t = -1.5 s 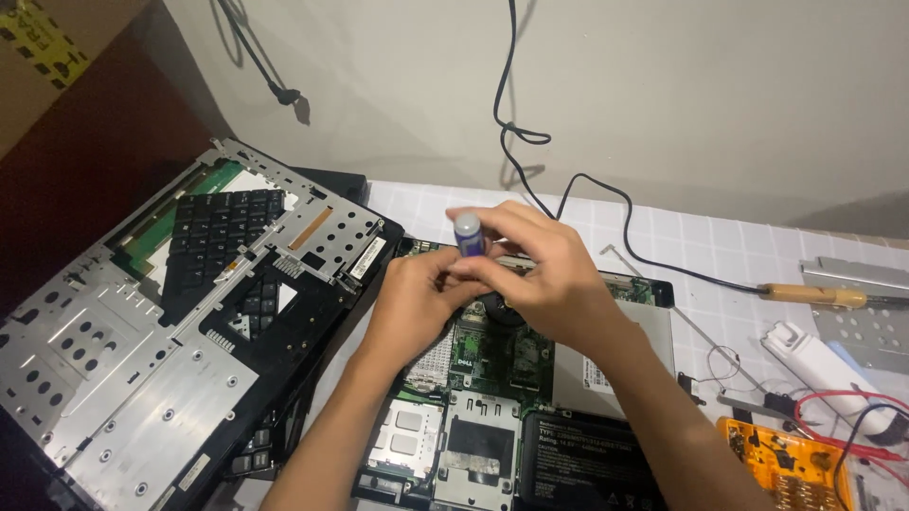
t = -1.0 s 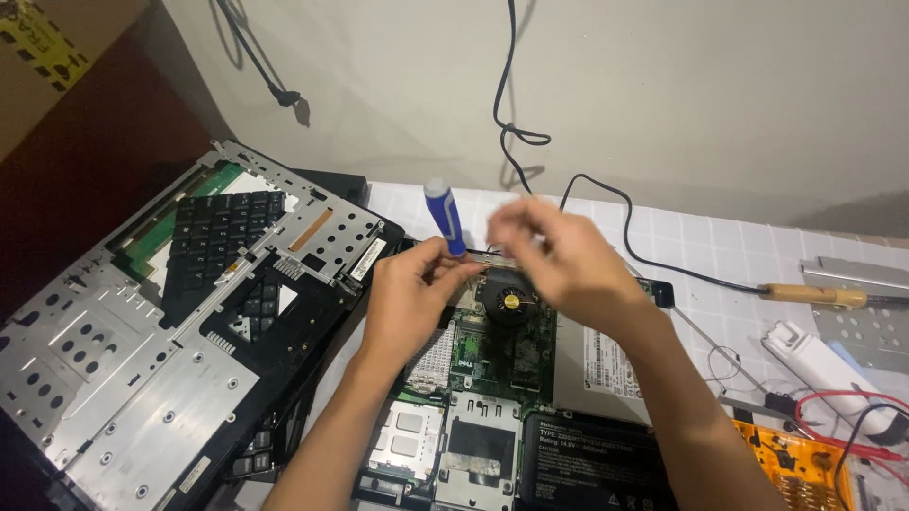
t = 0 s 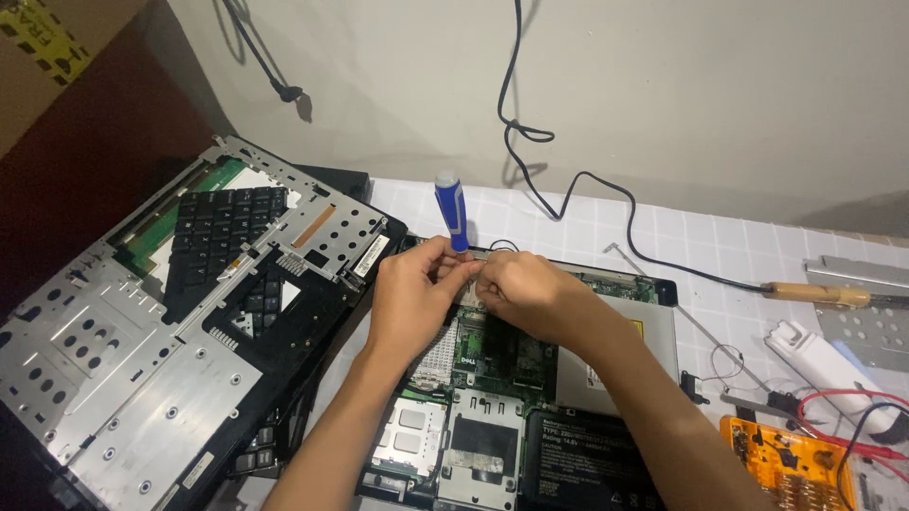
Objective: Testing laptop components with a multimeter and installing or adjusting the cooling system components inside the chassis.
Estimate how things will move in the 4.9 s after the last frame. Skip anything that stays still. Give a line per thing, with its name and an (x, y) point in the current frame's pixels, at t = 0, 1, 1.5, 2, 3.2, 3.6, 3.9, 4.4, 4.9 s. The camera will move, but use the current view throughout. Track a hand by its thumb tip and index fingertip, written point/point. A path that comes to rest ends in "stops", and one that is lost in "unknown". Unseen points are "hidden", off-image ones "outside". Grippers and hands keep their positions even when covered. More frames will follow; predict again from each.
blue screwdriver with gray cap: (454, 219) (453, 227) (440, 239) (452, 228) (481, 224) (487, 220) (501, 223) (494, 226) (492, 234)
left hand: (471, 270)/(464, 266) (494, 277)/(480, 273) (479, 264)/(482, 264) (480, 266)/(483, 249) (482, 268)/(492, 263) (477, 269)/(487, 258) (482, 274)/(489, 254) (481, 274)/(490, 252) (482, 271)/(491, 264)
right hand: (481, 294)/(493, 304) (762, 448)/(759, 465) (700, 398)/(698, 397) (464, 257)/(465, 220) (476, 251)/(487, 162) (478, 246)/(471, 168) (484, 224)/(486, 174) (482, 241)/(470, 187) (505, 228)/(476, 199)

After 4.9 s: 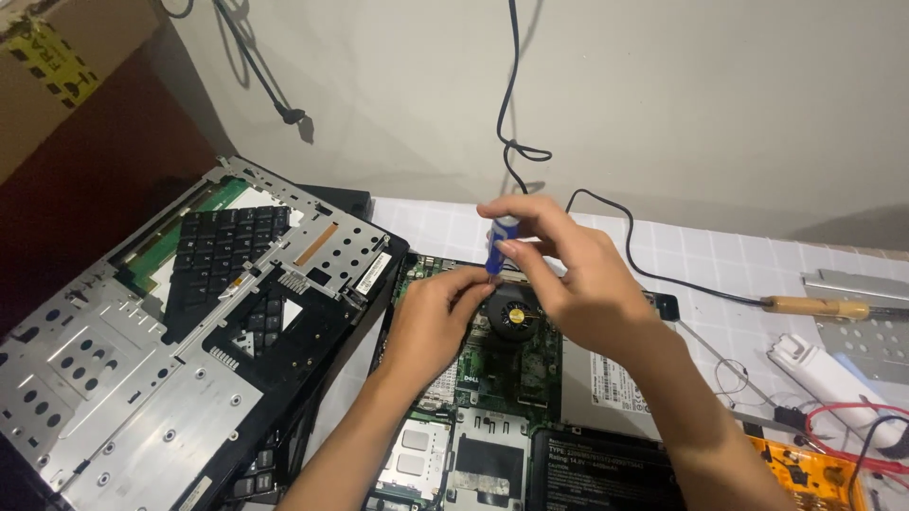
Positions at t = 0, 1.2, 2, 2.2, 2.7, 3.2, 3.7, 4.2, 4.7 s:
blue screwdriver with gray cap: (498, 250) (494, 254) (498, 248) (491, 246) (496, 257) (498, 261) (495, 264) (493, 271) (501, 259)
right hand: (513, 244)/(483, 216) (496, 248)/(478, 219) (505, 241)/(489, 214) (484, 264)/(479, 226) (489, 257)/(489, 233) (492, 267)/(510, 247) (504, 254)/(497, 246) (507, 268)/(475, 251) (483, 264)/(497, 234)

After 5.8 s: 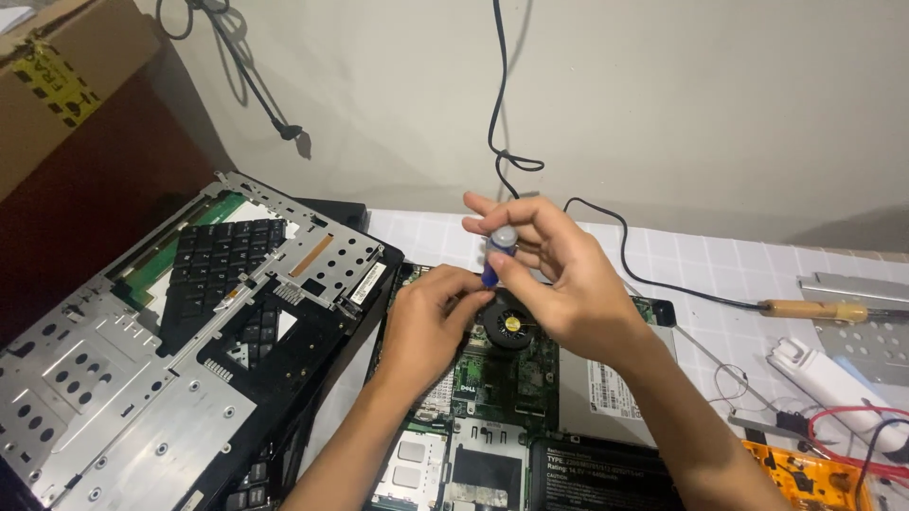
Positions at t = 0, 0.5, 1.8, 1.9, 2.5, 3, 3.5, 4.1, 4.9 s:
blue screwdriver with gray cap: (497, 258) (487, 258) (477, 277) (479, 271) (478, 271) (475, 285) (476, 275) (484, 270) (483, 268)
left hand: (489, 294)/(488, 294) (488, 294)/(479, 292) (500, 310)/(504, 275) (496, 306)/(503, 284) (497, 302)/(488, 269) (495, 307)/(469, 291) (493, 301)/(490, 254) (493, 296)/(488, 275) (490, 295)/(496, 267)
right hand: (495, 260)/(487, 238) (483, 264)/(472, 229) (474, 286)/(449, 255) (477, 277)/(448, 242) (488, 270)/(459, 242) (456, 303)/(440, 282) (480, 277)/(448, 249) (478, 275)/(458, 251) (490, 263)/(463, 234)

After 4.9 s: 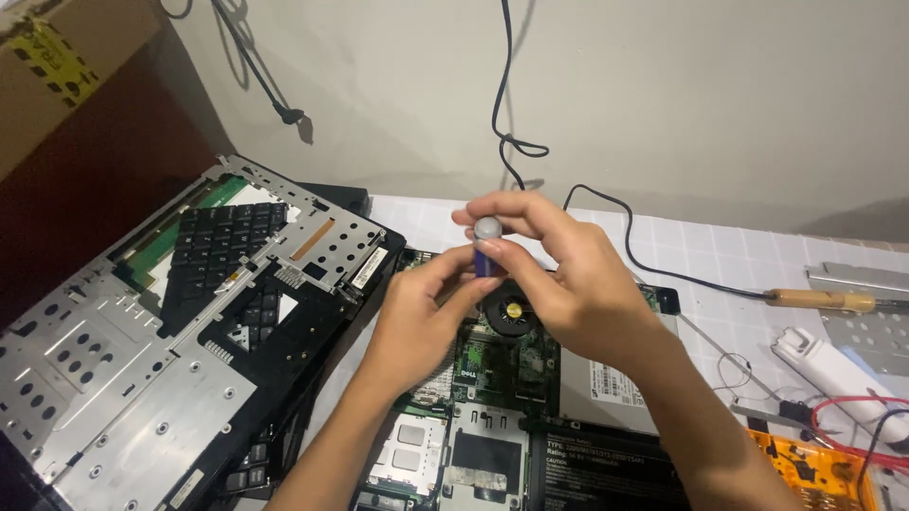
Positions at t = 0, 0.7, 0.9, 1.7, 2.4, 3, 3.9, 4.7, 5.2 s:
blue screwdriver with gray cap: (486, 253) (490, 267) (494, 266) (511, 230) (503, 229) (504, 223) (499, 232) (495, 232) (503, 224)
left hand: (493, 281)/(499, 253) (506, 302)/(488, 267) (504, 298)/(497, 268) (477, 293)/(491, 273) (469, 293)/(487, 267) (466, 299)/(486, 265) (492, 273)/(491, 267) (490, 277)/(498, 271) (491, 276)/(500, 266)
right hand: (493, 245)/(466, 216) (470, 280)/(451, 235) (500, 264)/(464, 237) (494, 229)/(504, 190) (486, 229)/(495, 192) (492, 223)/(498, 181) (499, 231)/(480, 182) (470, 243)/(478, 205) (495, 234)/(496, 185)

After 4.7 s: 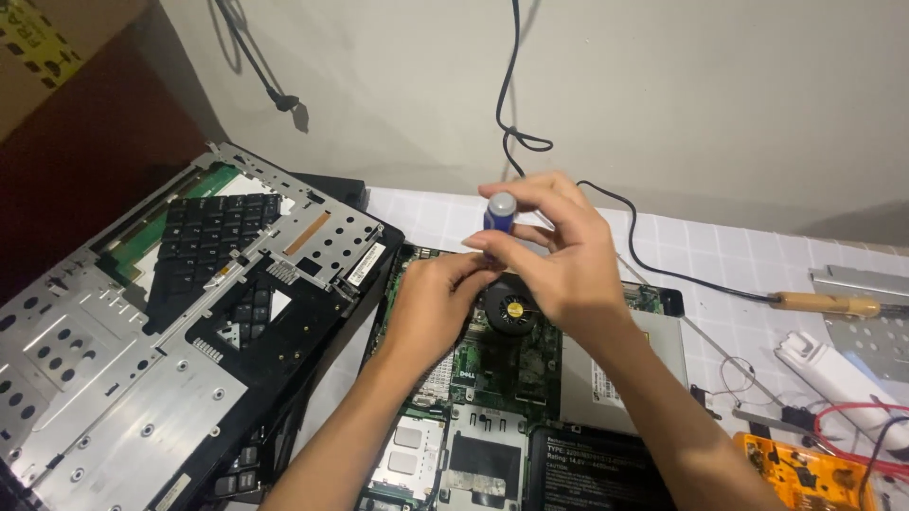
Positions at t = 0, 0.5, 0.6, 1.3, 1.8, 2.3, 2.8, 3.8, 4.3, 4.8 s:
right hand: (473, 238)/(482, 199) (499, 230)/(501, 178) (509, 231)/(507, 166) (499, 228)/(493, 156) (508, 231)/(507, 146) (504, 229)/(487, 183) (467, 261)/(478, 197) (487, 237)/(485, 198) (472, 253)/(483, 201) (468, 250)/(470, 219)

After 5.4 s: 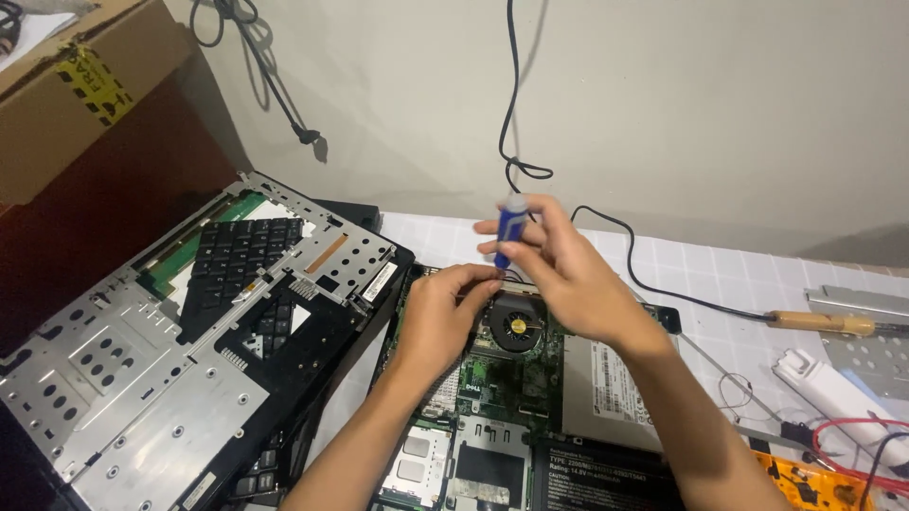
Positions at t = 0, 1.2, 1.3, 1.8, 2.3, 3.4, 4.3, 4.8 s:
blue screwdriver with gray cap: (508, 234) (487, 243) (481, 245) (444, 277) (440, 270) (405, 246) (421, 250) (438, 262)
left hand: (496, 285)/(502, 276) (485, 279)/(490, 272) (469, 283)/(478, 267) (433, 252)/(444, 237) (444, 263)/(442, 244) (386, 231)/(398, 210) (437, 244)/(425, 218) (454, 276)/(438, 240)
right hand: (505, 249)/(494, 211) (486, 255)/(473, 222) (478, 263)/(470, 225) (430, 299)/(433, 262) (444, 297)/(434, 260) (412, 267)/(411, 239) (425, 281)/(425, 261) (435, 288)/(428, 261)

